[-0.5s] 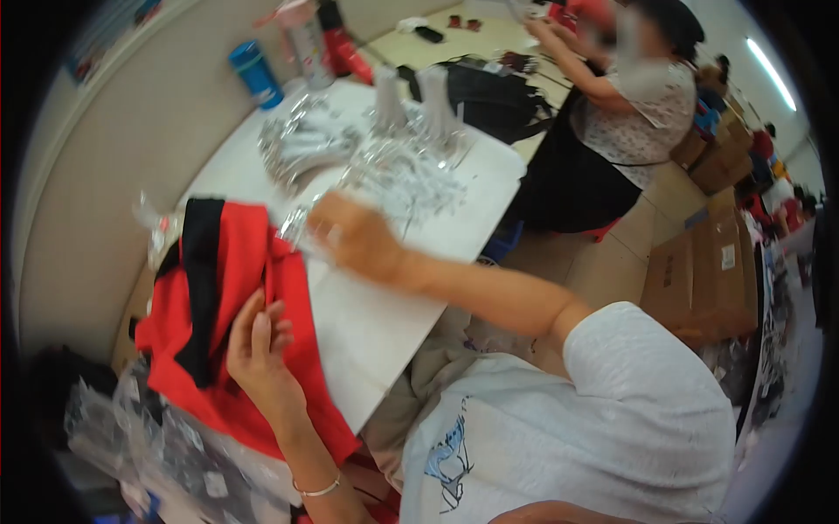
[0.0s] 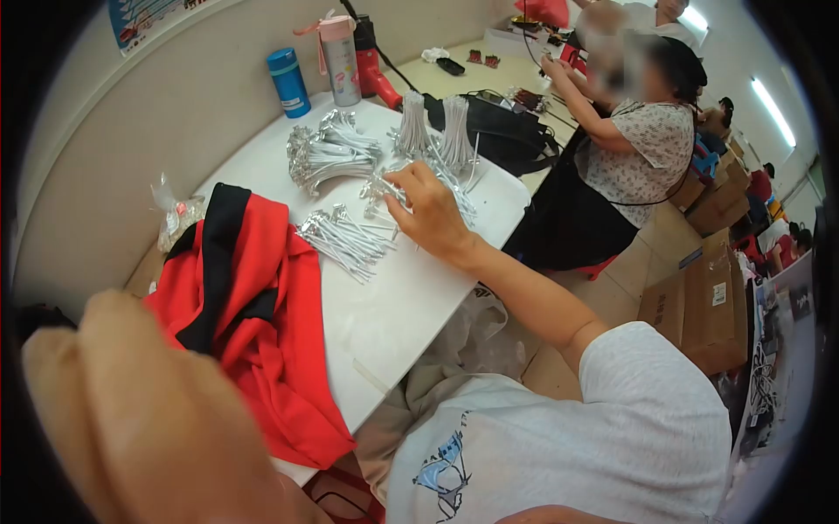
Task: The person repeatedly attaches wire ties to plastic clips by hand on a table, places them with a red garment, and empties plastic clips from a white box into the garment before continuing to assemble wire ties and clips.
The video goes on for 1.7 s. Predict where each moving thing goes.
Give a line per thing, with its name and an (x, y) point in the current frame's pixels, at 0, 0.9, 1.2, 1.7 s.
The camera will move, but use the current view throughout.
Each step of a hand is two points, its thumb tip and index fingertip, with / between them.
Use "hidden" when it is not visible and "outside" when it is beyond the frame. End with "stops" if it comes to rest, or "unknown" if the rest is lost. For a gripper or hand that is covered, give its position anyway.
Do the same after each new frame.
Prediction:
white wire tie: hidden hidden (390, 198) (346, 214)
left hand: (197, 452)/(82, 227) (233, 338)/(160, 253) (286, 374)/(277, 354) (262, 379)/(261, 367)
right hand: (394, 195)/(391, 182) (390, 219)/(385, 208) (388, 201)/(389, 190) (352, 217)/(361, 215)

